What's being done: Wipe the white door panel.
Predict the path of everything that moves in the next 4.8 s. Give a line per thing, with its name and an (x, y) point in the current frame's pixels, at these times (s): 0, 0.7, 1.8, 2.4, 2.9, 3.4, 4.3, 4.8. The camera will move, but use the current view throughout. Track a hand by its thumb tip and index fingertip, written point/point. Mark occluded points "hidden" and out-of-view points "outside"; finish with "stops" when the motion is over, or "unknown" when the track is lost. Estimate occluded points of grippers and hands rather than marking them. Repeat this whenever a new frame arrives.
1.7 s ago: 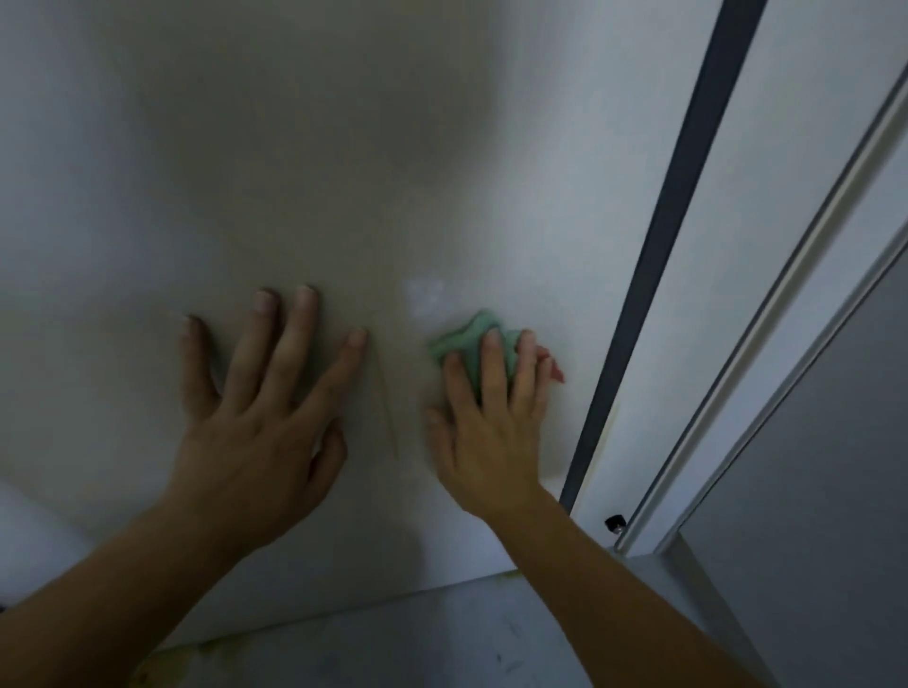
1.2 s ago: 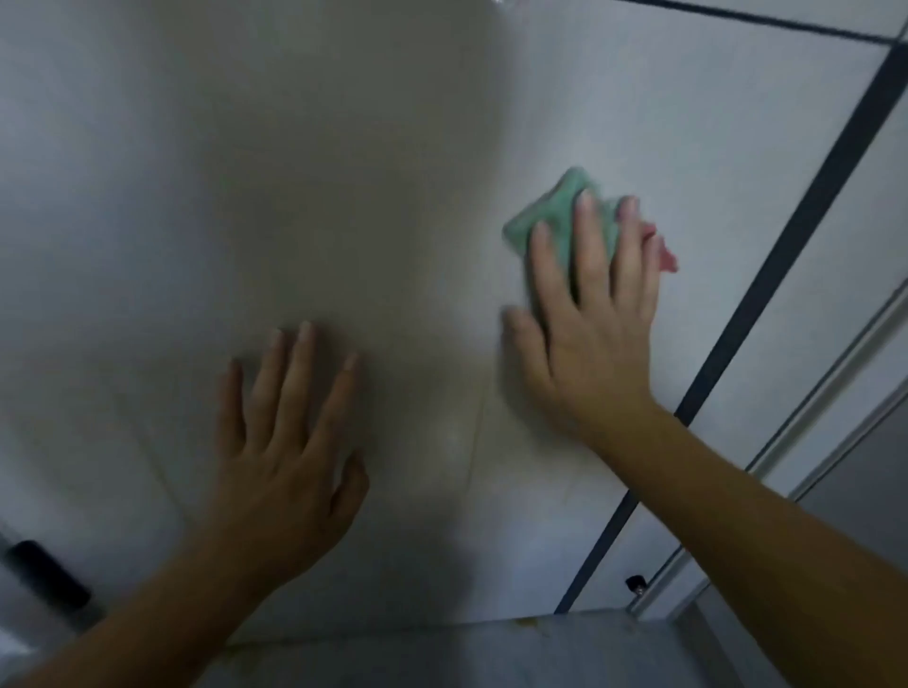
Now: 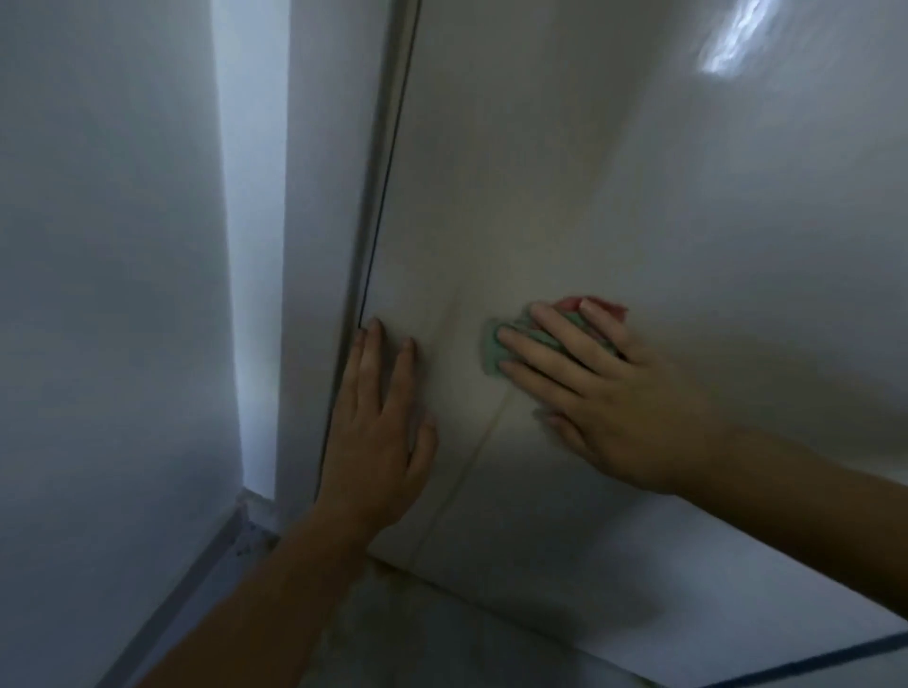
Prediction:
green and red cleaning cloth: (546, 338) (476, 307) (463, 342) (696, 326) (828, 304) (755, 411) (429, 405) (412, 439)
left hand: (427, 408)/(400, 338) (463, 392)/(441, 333) (493, 367)/(448, 328) (710, 372)/(704, 297) (831, 343)/(831, 261) (754, 443)/(769, 384) (473, 416)/(399, 384) unknown
right hand: (548, 395)/(515, 334) (599, 373)/(556, 320) (646, 432)/(602, 369) (791, 451)/(750, 382) outside/(899, 373) (856, 452)/(833, 381) (600, 444)/(575, 381) unknown

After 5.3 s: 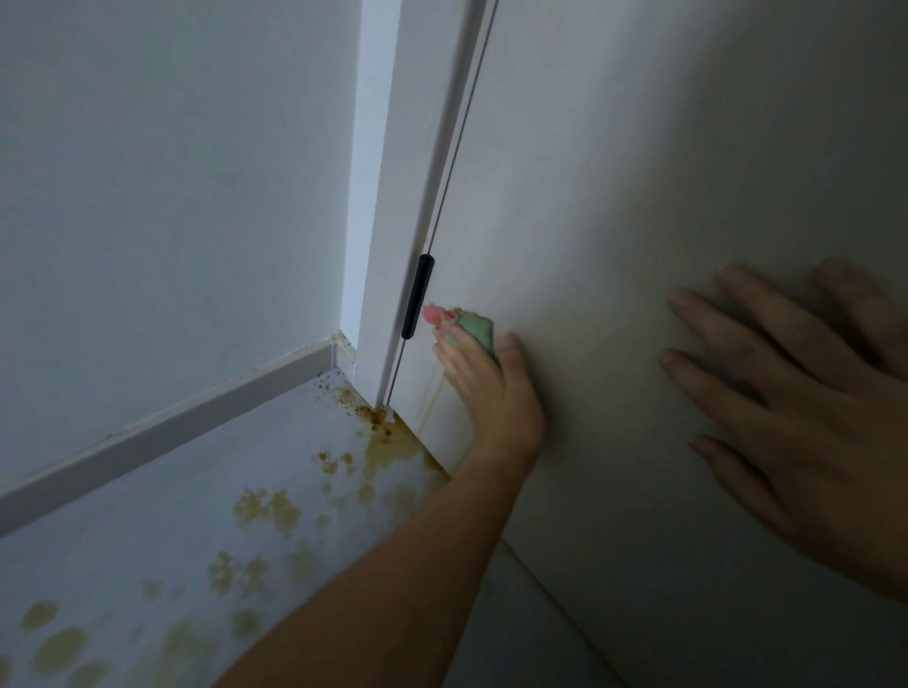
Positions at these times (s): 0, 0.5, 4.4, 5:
green and red cleaning cloth: (463, 329) (566, 366) hidden (680, 361)
left hand: (504, 333)/(445, 314) (634, 405)/(548, 348) unknown
right hand: (680, 431)/(665, 353) (780, 455)/(752, 359) (608, 485)/(583, 422) outside

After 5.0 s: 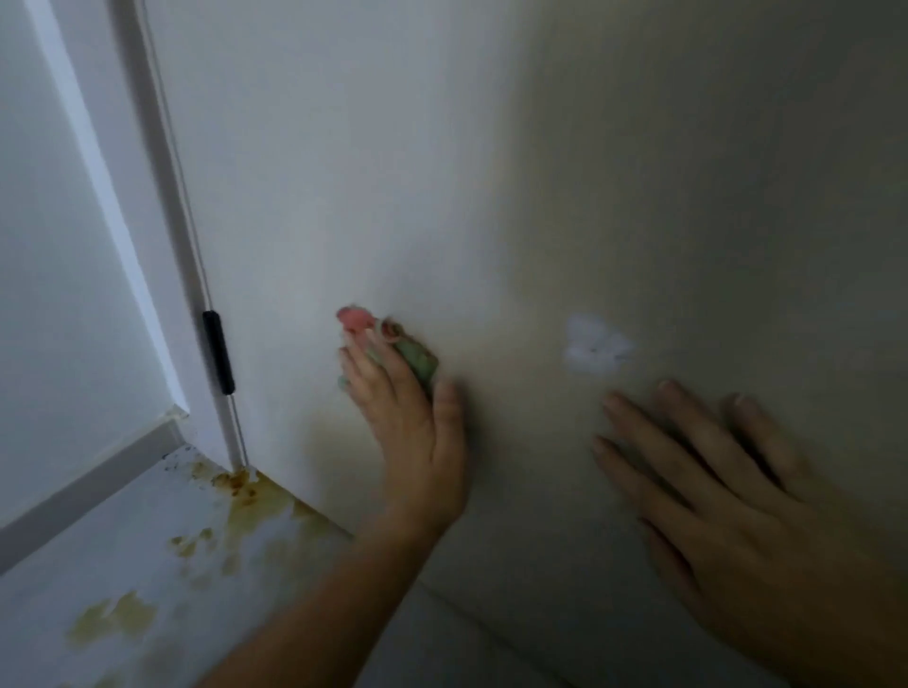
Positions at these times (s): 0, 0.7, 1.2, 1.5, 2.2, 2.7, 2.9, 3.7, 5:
green and red cleaning cloth: (389, 349) (820, 191) (803, 209) outside outside outside (876, 536) outside outside
left hand: (452, 383)/(382, 331) (700, 322)/(856, 115) (592, 134)/outside (549, 140)/outside (737, 268)/outside (763, 409)/outside (819, 470)/outside outside (877, 580)/outside
right hand: (641, 501)/(604, 422) (776, 419)/(753, 289) (638, 264)/(676, 136) (848, 136)/outside outside outside (795, 505)/outside outside outside

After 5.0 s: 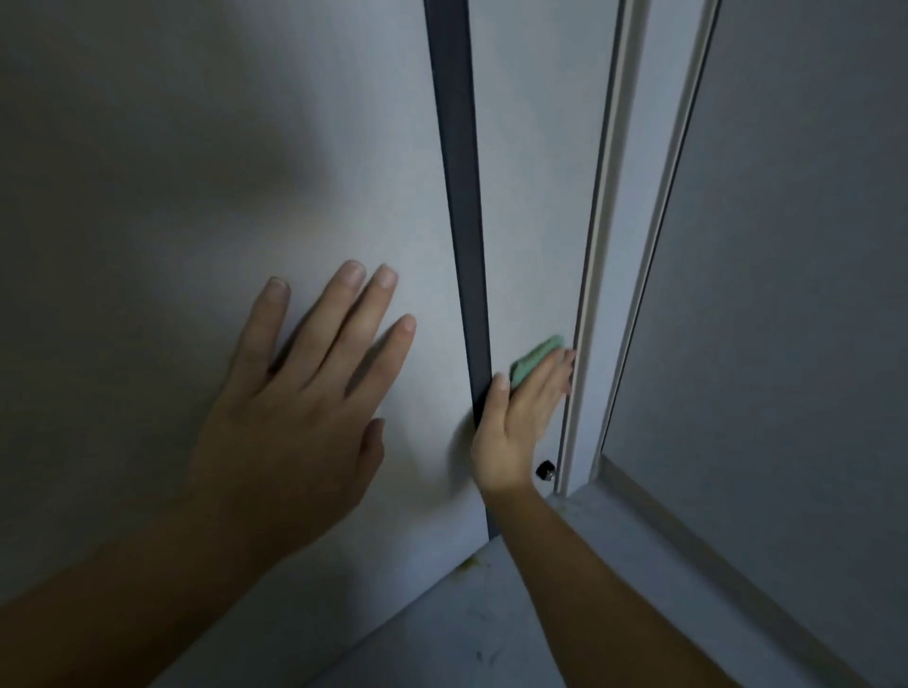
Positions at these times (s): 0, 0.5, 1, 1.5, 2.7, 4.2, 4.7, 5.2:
green and red cleaning cloth: (539, 363) (508, 324) (535, 419) (494, 445) (530, 493) (390, 405) (251, 345) outside
left hand: (370, 404)/(390, 304) (362, 423)/(393, 332) (370, 423)/(394, 329) (367, 425)/(392, 331) (386, 490)/(414, 410) (168, 483)/(153, 362) (3, 502)/outside outside
right hand: (506, 372)/(560, 349) (475, 341)/(532, 304) (511, 413)/(555, 411) (449, 461)/(504, 429) (521, 477)/(536, 490) (343, 471)/(365, 391) (214, 415)/(199, 316) outside

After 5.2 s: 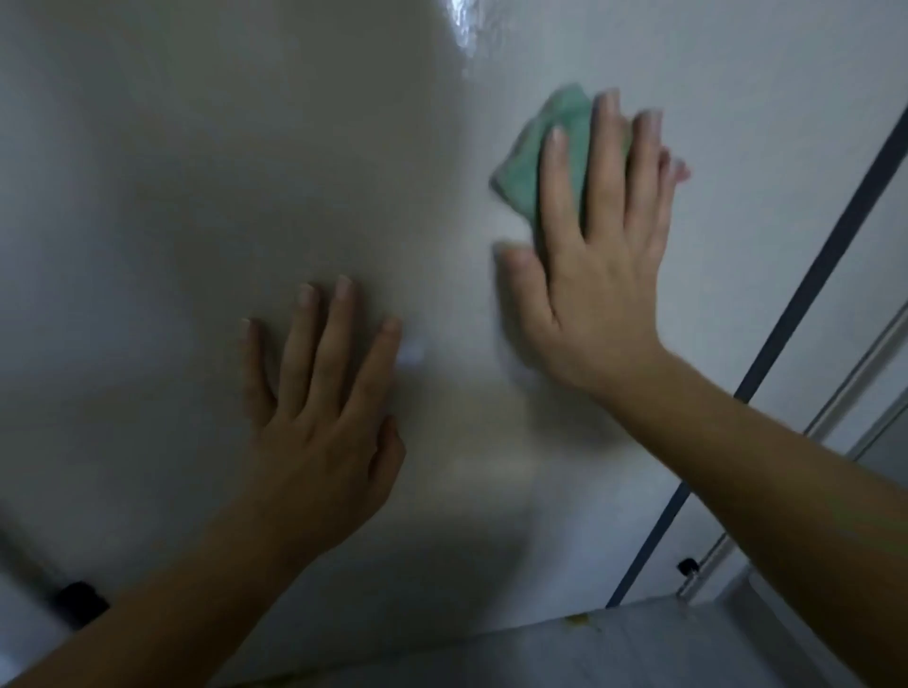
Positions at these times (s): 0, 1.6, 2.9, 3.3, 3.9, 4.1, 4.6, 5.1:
green and red cleaning cloth: (579, 159) (562, 445) hidden (677, 597) (566, 456) (527, 389) (423, 378) (594, 482)
left hand: (380, 407)/(374, 307) (438, 502)/(463, 427) (522, 541)/(558, 485) (524, 538)/(562, 485) (408, 529)/(428, 454) (369, 532)/(372, 453) (334, 548)/(310, 476) (369, 602)/(381, 521)
right hand: (517, 227)/(568, 125) (533, 471)/(557, 422) unknown

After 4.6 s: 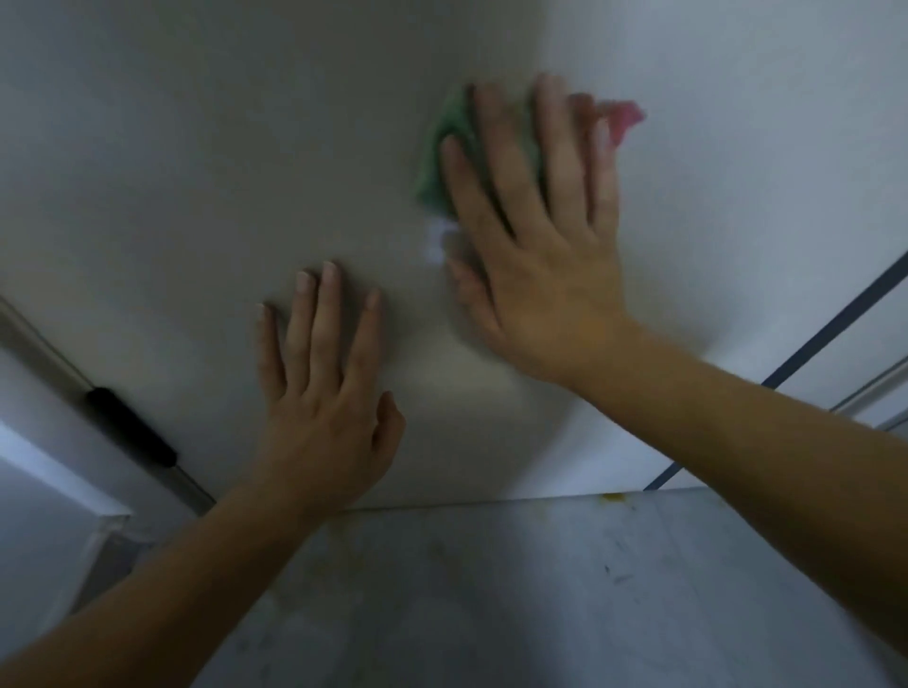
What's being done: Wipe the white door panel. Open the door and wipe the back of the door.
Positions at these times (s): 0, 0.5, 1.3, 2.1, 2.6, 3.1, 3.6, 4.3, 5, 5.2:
green and red cleaning cloth: (514, 149) (688, 343) (709, 338) (660, 422) hidden hidden hidden hidden hidden hidden
left hand: (379, 380)/(354, 288) (416, 441)/(433, 356) (456, 428)/(466, 337) (535, 451)/(530, 370) unknown
right hand: (464, 237)/(464, 134) (634, 372)/(689, 326) (654, 345)/(732, 323) (659, 405)/(677, 385) unknown

